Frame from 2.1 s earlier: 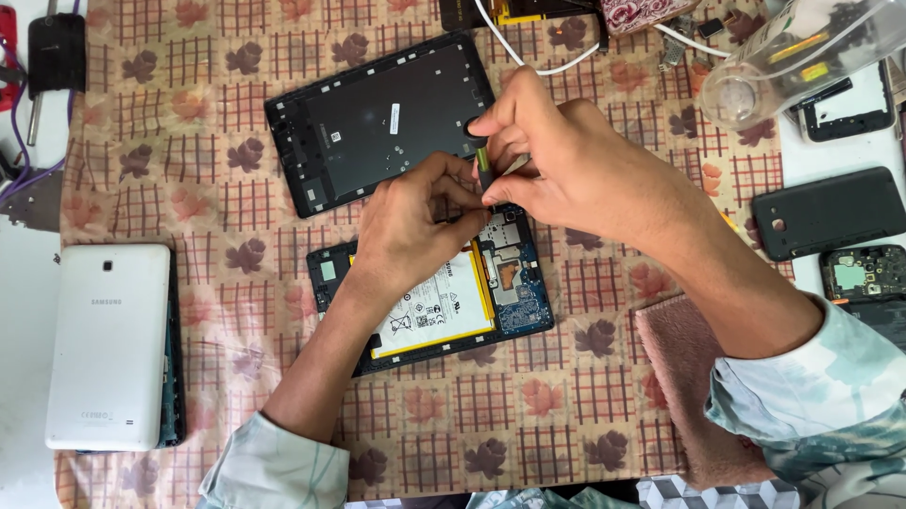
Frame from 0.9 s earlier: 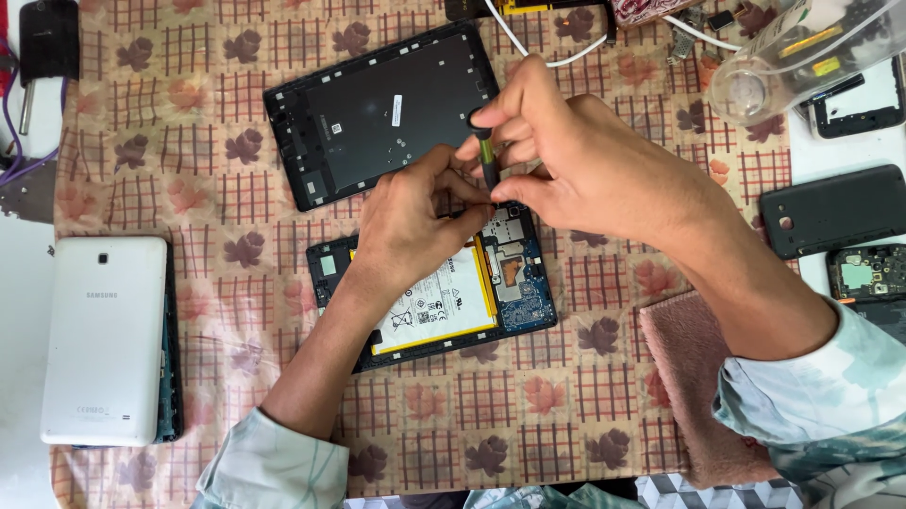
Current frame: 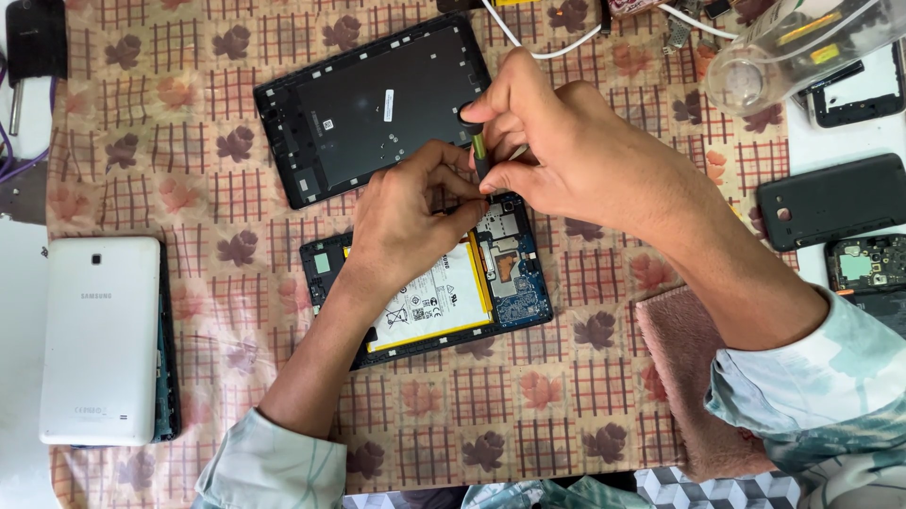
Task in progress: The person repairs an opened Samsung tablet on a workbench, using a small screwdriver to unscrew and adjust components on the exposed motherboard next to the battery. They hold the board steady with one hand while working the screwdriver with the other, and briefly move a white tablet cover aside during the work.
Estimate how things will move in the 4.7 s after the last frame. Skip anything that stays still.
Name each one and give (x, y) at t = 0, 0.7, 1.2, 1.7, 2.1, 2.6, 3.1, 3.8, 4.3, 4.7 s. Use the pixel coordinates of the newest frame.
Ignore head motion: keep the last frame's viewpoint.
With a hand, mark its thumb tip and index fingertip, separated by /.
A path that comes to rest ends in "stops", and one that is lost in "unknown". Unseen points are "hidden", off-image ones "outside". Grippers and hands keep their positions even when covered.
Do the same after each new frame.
green and black precision screwdriver: (480, 153) (483, 146) (482, 141) (482, 151) (480, 154) (474, 161) (475, 154) (474, 151) (581, 14) outside
left hand: (482, 208)/(468, 170) (479, 208)/(470, 173) (481, 208)/(466, 172) (447, 205)/(470, 166) (447, 204)/(468, 163) (444, 204)/(469, 167) (446, 207)/(466, 167) (441, 209)/(467, 169) (488, 252)/(482, 195) (489, 249)/(468, 204)
right hand: (483, 178)/(491, 109) (481, 175)/(492, 105) (478, 170)/(493, 97) (483, 181)/(490, 108) (491, 170)/(484, 110) (484, 187)/(483, 128) (482, 177)/(484, 114) (475, 183)/(481, 113) (556, 37)/outside (611, 23)/outside

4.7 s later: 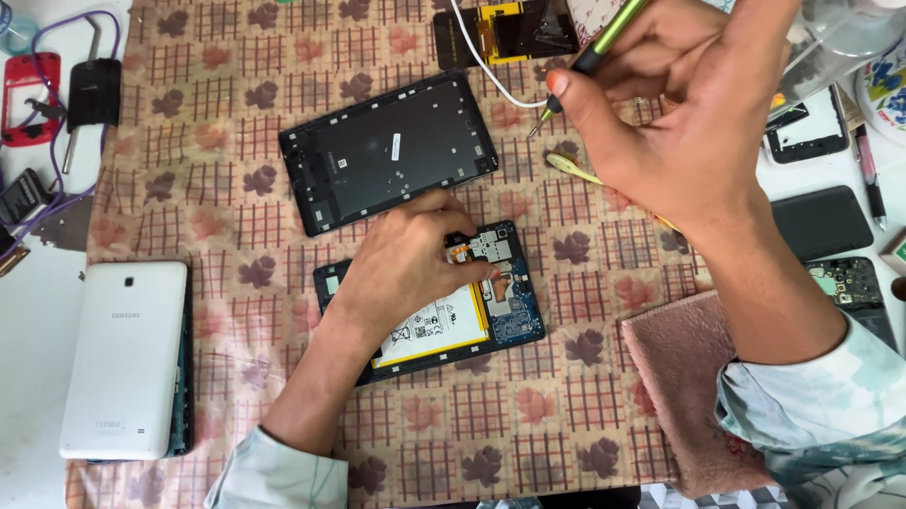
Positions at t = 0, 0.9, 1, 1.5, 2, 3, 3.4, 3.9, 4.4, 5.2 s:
green and black precision screwdriver: (592, 57) (577, 67) (560, 70) (487, 137) (455, 160) (502, 127) (502, 131) (504, 131) (503, 134) (487, 140)
left hand: (486, 275)/(468, 234) (503, 300)/(463, 260) (497, 300)/(462, 256) (470, 235)/(449, 229) (463, 239)/(447, 244) (449, 184)/(422, 163) (440, 182)/(428, 174) (435, 182)/(431, 184) (436, 186)/(435, 187) (433, 194)/(437, 187)
right hand: (583, 80)/outside (550, 90)/(644, 16) (546, 91)/(618, 29) (486, 143)/(496, 128) (457, 161)/(471, 154) (515, 112)/(527, 108) (514, 115)/(526, 108) (517, 113)/(528, 105) (511, 120)/(525, 113) (479, 152)/(501, 90)

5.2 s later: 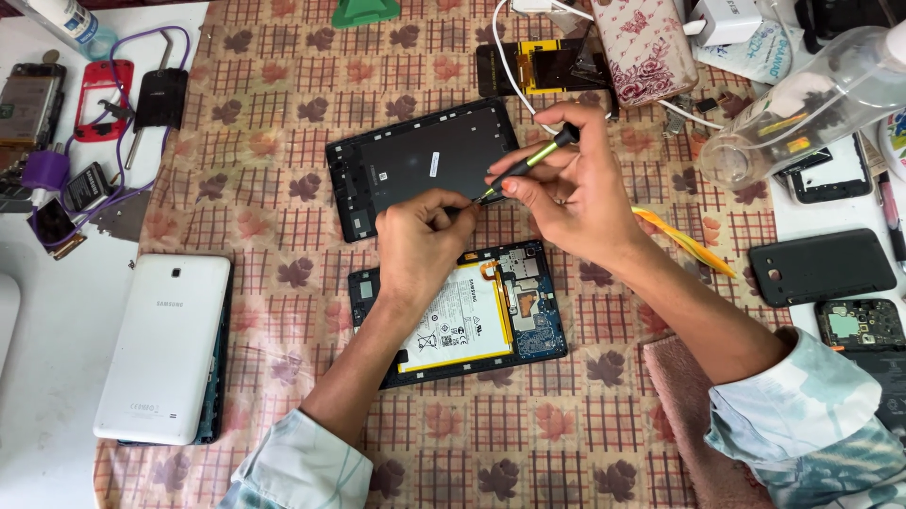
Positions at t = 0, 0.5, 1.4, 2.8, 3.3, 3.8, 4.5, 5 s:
green and black precision screwdriver: (524, 165) (546, 163) (529, 191) (536, 182) (538, 177) (533, 183) (530, 193) (530, 195)
left hand: (466, 213)/(470, 207) (479, 231)/(479, 217) (491, 253)/(487, 234) (502, 254)/(498, 246) (501, 249)/(502, 237) (493, 262)/(495, 237) (494, 250)/(495, 239) (496, 249)/(497, 238)
right hand: (515, 177)/(541, 120) (534, 170)/(552, 116) (521, 211)/(525, 158) (521, 198)/(543, 144) (523, 195)/(543, 138) (521, 200)/(536, 147) (522, 209)/(529, 160) (521, 211)/(528, 161)

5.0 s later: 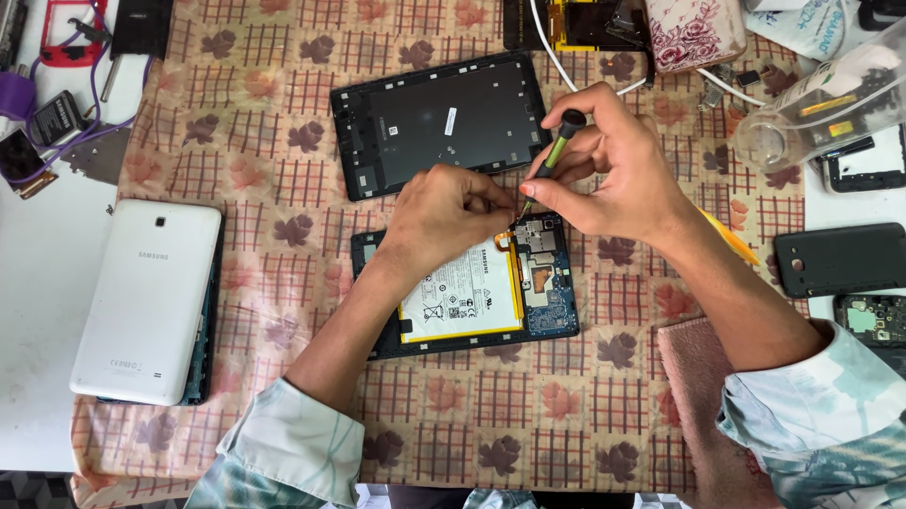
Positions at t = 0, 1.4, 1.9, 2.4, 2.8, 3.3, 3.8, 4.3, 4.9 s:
green and black precision screwdriver: (549, 163) (524, 183) (528, 175) (531, 171) (531, 169) (531, 169) (524, 181) (528, 172) (529, 170)
right hand: (538, 180)/(551, 125) (528, 199)/(535, 146) (533, 194)/(548, 137) (534, 193)/(550, 134) (535, 189)/(548, 130) (536, 187)/(549, 132) (528, 203)/(543, 146) (533, 194)/(549, 134) (537, 193)/(551, 129)

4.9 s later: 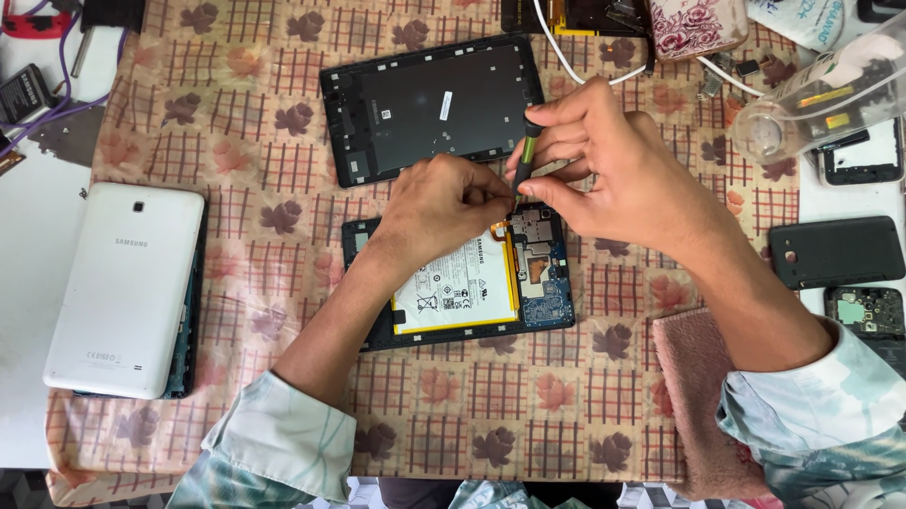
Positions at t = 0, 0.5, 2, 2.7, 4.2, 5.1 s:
green and black precision screwdriver: (525, 158) (521, 163) (518, 166) (512, 170) (522, 147) (510, 173)
left hand: (500, 209)/(503, 204) (498, 211)/(503, 201) (497, 211)/(492, 213) (499, 212)/(495, 208) (507, 204)/(503, 195) (497, 213)/(484, 215)
right hand: (532, 182)/(548, 115) (527, 190)/(545, 127) (518, 198)/(537, 130) (511, 197)/(525, 131) (519, 178)/(524, 95) (509, 199)/(516, 137)

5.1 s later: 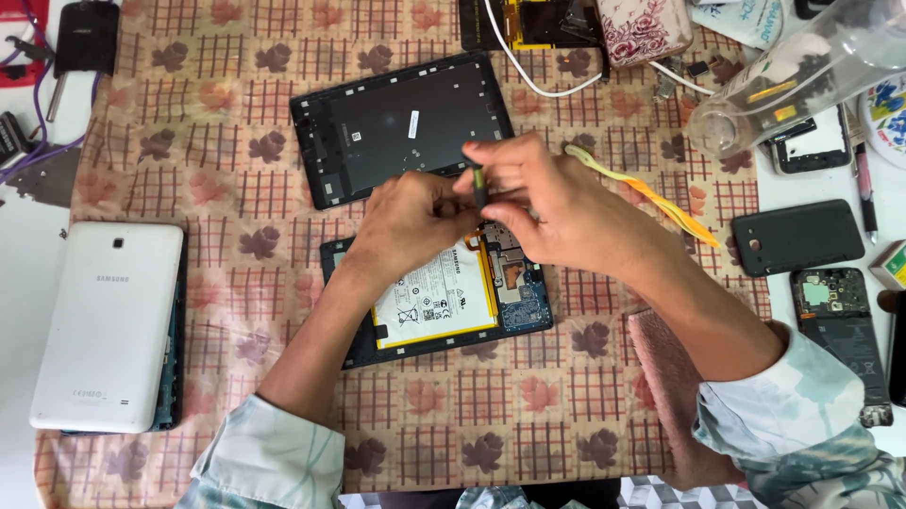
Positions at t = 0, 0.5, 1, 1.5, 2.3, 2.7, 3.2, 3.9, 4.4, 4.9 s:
left hand: (473, 223)/(462, 226) (472, 224)/(455, 232) (465, 210)/(465, 213) (476, 218)/(465, 220) (472, 226)/(473, 217) (475, 223)/(475, 214) (473, 223)/(470, 226) (473, 223)/(474, 218) (475, 221)/(477, 215) (470, 223)/(463, 230)
right hand: (481, 209)/(482, 151) (486, 211)/(493, 150) (486, 204)/(503, 142) (492, 207)/(503, 143) (485, 218)/(514, 156) (491, 204)/(516, 141) (487, 212)/(503, 158) (492, 209)/(527, 150) (501, 186)/(504, 138) (487, 204)/(488, 158)

